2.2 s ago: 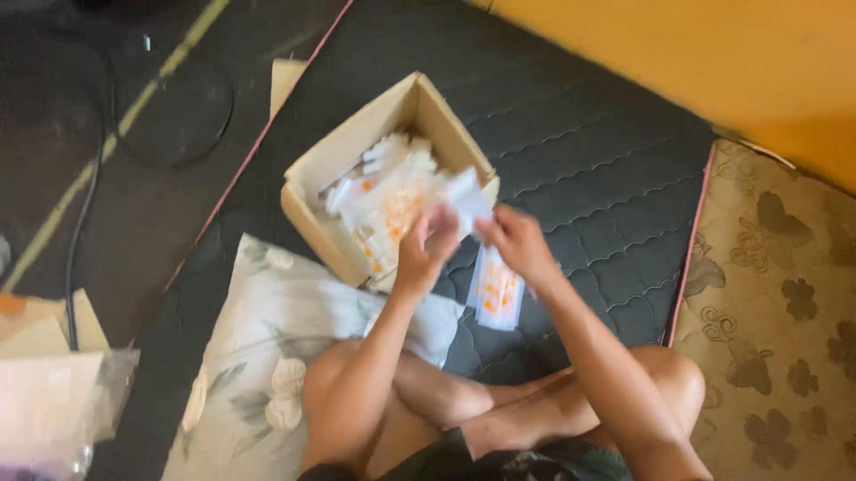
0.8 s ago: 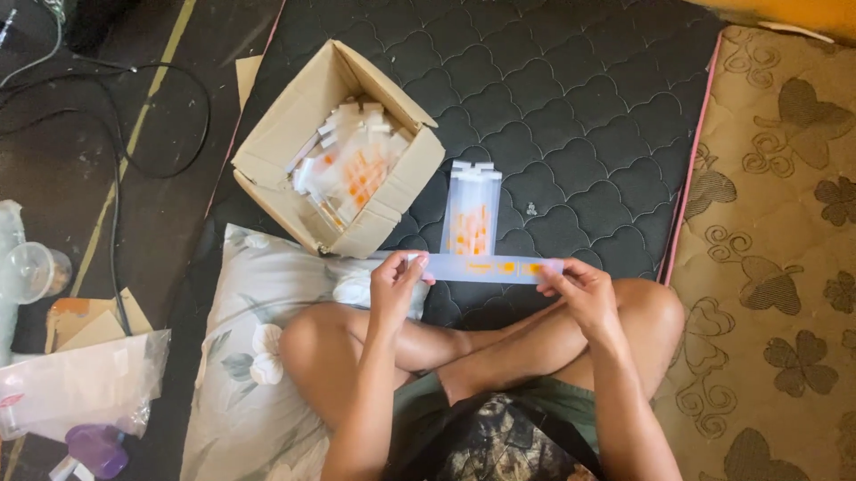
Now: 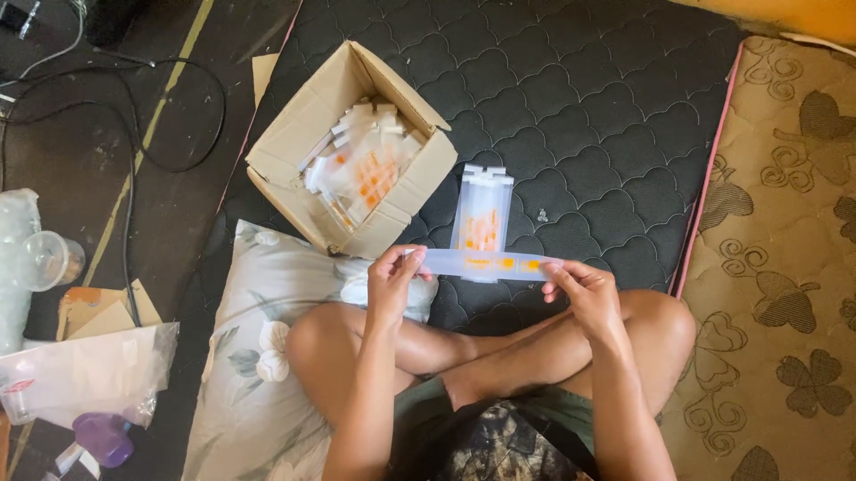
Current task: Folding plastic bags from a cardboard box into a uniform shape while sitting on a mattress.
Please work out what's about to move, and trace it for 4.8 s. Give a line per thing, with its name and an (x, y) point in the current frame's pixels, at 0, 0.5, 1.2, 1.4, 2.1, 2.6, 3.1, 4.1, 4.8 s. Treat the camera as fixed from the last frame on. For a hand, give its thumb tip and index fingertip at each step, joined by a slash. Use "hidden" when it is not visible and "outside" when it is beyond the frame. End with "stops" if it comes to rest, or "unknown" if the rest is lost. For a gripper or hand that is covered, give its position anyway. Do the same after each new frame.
narrow clear plastic bag with orange print: (484, 265) (481, 264) (486, 260) (479, 267) (472, 258) (463, 270) (467, 269) (466, 267) (522, 272)
left hand: (423, 253)/(424, 246) (421, 255)/(422, 248) (389, 266)/(392, 269) (412, 244)/(414, 239) (477, 218)/(475, 213) (459, 218)/(456, 215) (464, 217)/(462, 213) (456, 218)/(453, 213) (461, 284)/(459, 284)
right hand: (551, 267)/(546, 260) (547, 267)/(542, 261) (557, 263)/(555, 262) (539, 267)/(540, 262) (472, 268)/(479, 260) (469, 331)/(472, 322) (472, 331)/(475, 324) (483, 325)/(484, 318) (493, 286)/(496, 289)

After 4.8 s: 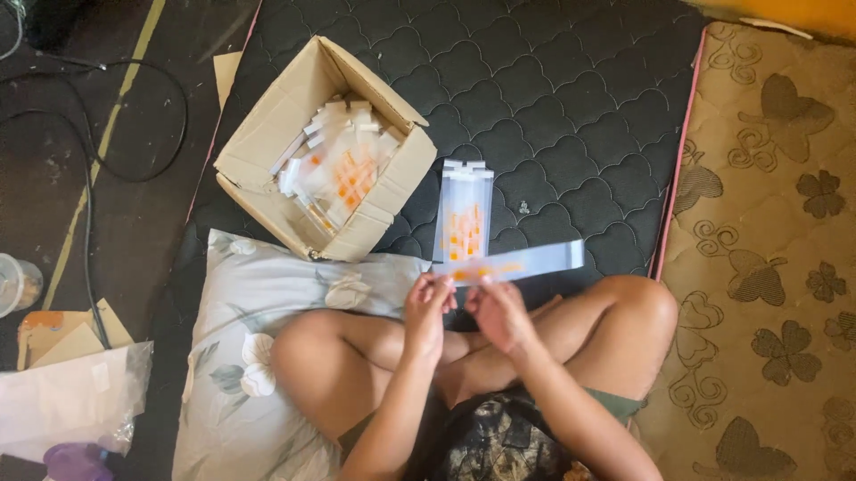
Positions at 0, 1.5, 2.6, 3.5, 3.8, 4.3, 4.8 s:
narrow clear plastic bag with orange print: (508, 265) (461, 253) (486, 256) (472, 272) (465, 256) (466, 248) (469, 248)
left hand: (449, 280)/(446, 280) (394, 257)/(393, 252) (423, 283)/(422, 281) (452, 233)/(454, 230) (451, 213)/(451, 210) (454, 207)/(454, 201) (457, 206)/(458, 201)
right hand: (480, 280)/(483, 283) (506, 254)/(510, 254) (521, 247)/(524, 240) (471, 287)/(476, 269) (471, 313)/(473, 295) (470, 321)/(468, 301) (471, 320)/(471, 306)

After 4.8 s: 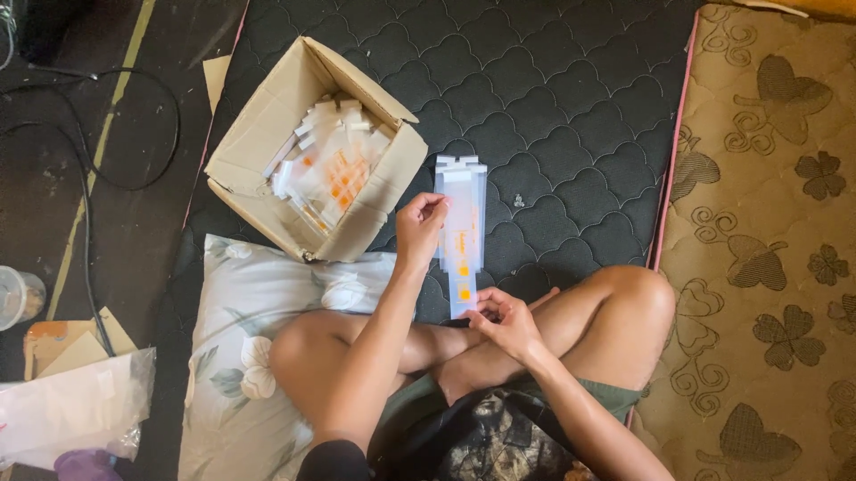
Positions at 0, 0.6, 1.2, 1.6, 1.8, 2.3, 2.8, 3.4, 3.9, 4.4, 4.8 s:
narrow clear plastic bag with orange print: (461, 244) (470, 277) (468, 257) (462, 264) (457, 268) (456, 266) (456, 266) (457, 260) (479, 280) (496, 275) (469, 257)
left hand: (448, 203)/(448, 198) (452, 262)/(447, 268) (463, 249)/(456, 249) (443, 218)/(444, 218) (437, 214)/(441, 213) (441, 212)/(441, 209) (442, 212)/(443, 209) (414, 225)/(414, 220) (438, 286)/(438, 284) (446, 281)/(444, 279) (401, 266)/(403, 266)
right hand: (466, 317)/(466, 303) (479, 289)/(481, 282) (473, 281)/(470, 257) (470, 301)/(466, 282) (469, 313)/(464, 297) (469, 324)/(462, 309) (468, 324)/(461, 310) (493, 298)/(506, 283) (522, 288)/(498, 290) (464, 272)/(465, 273) (499, 256)/(495, 253)

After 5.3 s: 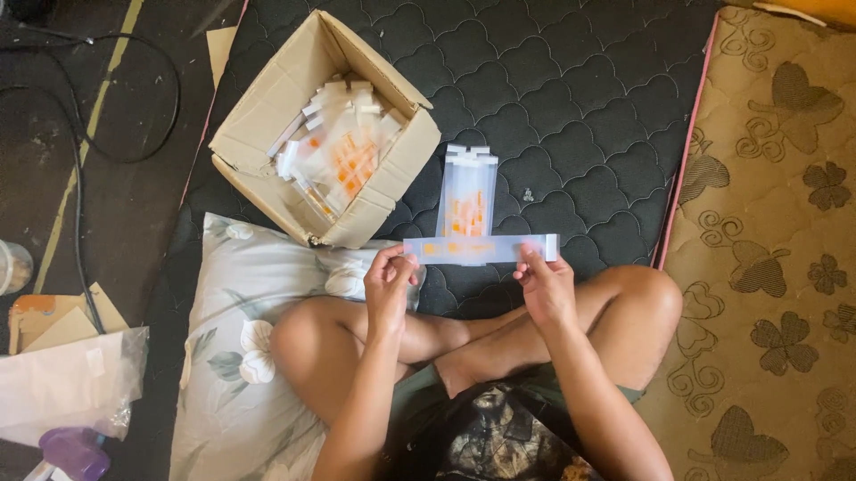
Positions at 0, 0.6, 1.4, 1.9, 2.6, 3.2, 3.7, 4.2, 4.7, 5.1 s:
narrow clear plastic bag with orange print: (481, 249) (484, 250) (487, 253) (484, 282) (467, 258) (464, 262) (465, 262) (466, 250) (510, 280) (475, 260)
left hand: (414, 259)/(409, 249) (411, 256)/(410, 250) (434, 279)/(429, 274) (475, 247)/(474, 253) (457, 210)/(458, 211) (456, 210)/(457, 211) (454, 210)/(455, 211) (424, 217)/(424, 216) (456, 278)/(451, 274) (420, 259)/(418, 259)
right hand: (525, 248)/(525, 247) (529, 249)/(531, 249) (522, 251)/(525, 245) (479, 271)/(488, 244) (467, 326)/(470, 302) (468, 329)/(467, 313) (469, 329)/(468, 313) (517, 293)/(514, 288) (472, 278)/(473, 277) (492, 256)/(498, 256)

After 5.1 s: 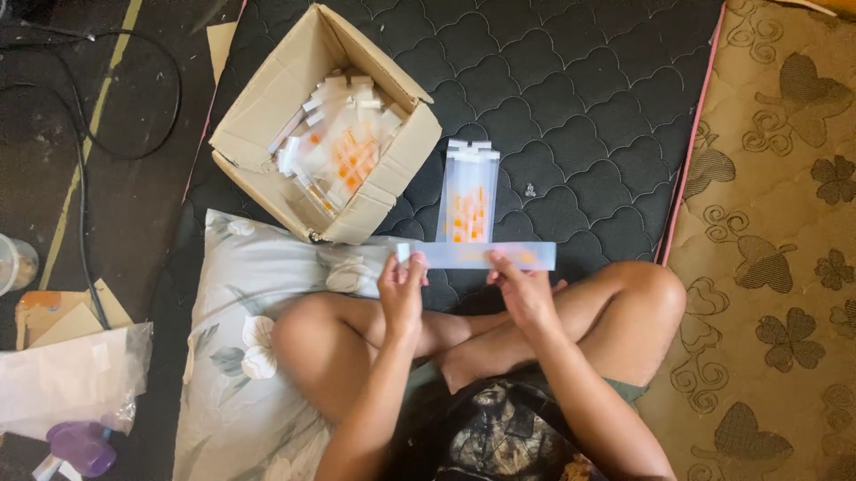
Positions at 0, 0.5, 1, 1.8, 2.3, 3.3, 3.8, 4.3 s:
narrow clear plastic bag with orange print: (476, 255) (460, 249) (465, 248) (462, 250) (496, 272) (475, 261) stops
left hand: (420, 255)/(418, 255) (404, 250)/(404, 253) (410, 253)/(408, 252) (409, 252)/(408, 253) (455, 291)/(462, 268) (460, 205)/(461, 202) (466, 199)/(466, 196) (469, 200)/(469, 197)
right hand: (493, 252)/(499, 251) (526, 248)/(529, 244) (532, 247)/(533, 242) (530, 253)/(532, 248) (536, 250)/(539, 240) (477, 319)/(476, 301) (477, 315)/(480, 302) (478, 315)/(481, 306)

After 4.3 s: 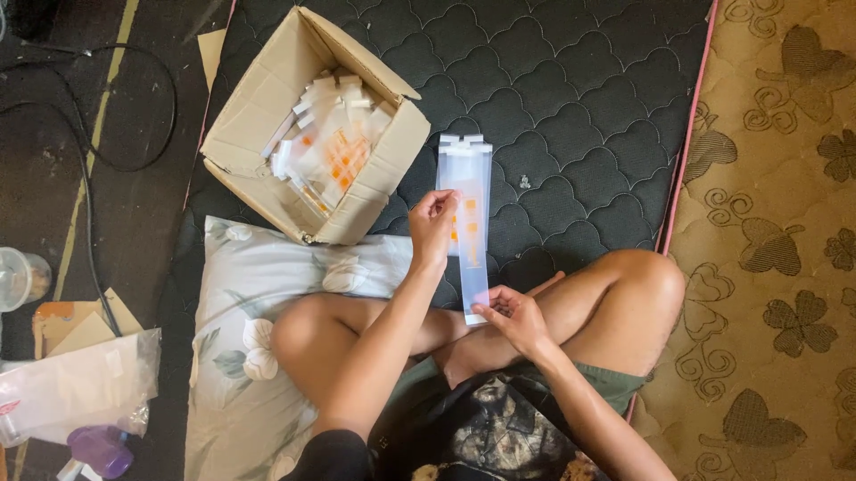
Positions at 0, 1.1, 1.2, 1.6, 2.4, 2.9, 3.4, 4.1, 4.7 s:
narrow clear plastic bag with orange print: (472, 253) (494, 254) (492, 256) (478, 257) (467, 240) (466, 241) (466, 221) (454, 212) hidden
left hand: (459, 194)/(458, 191) (471, 250)/(476, 239) (476, 249)/(478, 235) (460, 212)/(463, 211) (453, 198)/(453, 196) (454, 200)/(454, 197) (456, 188)/(456, 185) (432, 184)/(434, 186) (349, 176)/(341, 165)
right hand: (472, 309)/(476, 300) (522, 256)/(495, 250) (516, 256)/(493, 247) (491, 272)/(479, 262) (479, 310)/(476, 301) (477, 311)/(476, 303) (477, 281)/(473, 273) (469, 250)/(472, 235) (350, 153)/(363, 150)

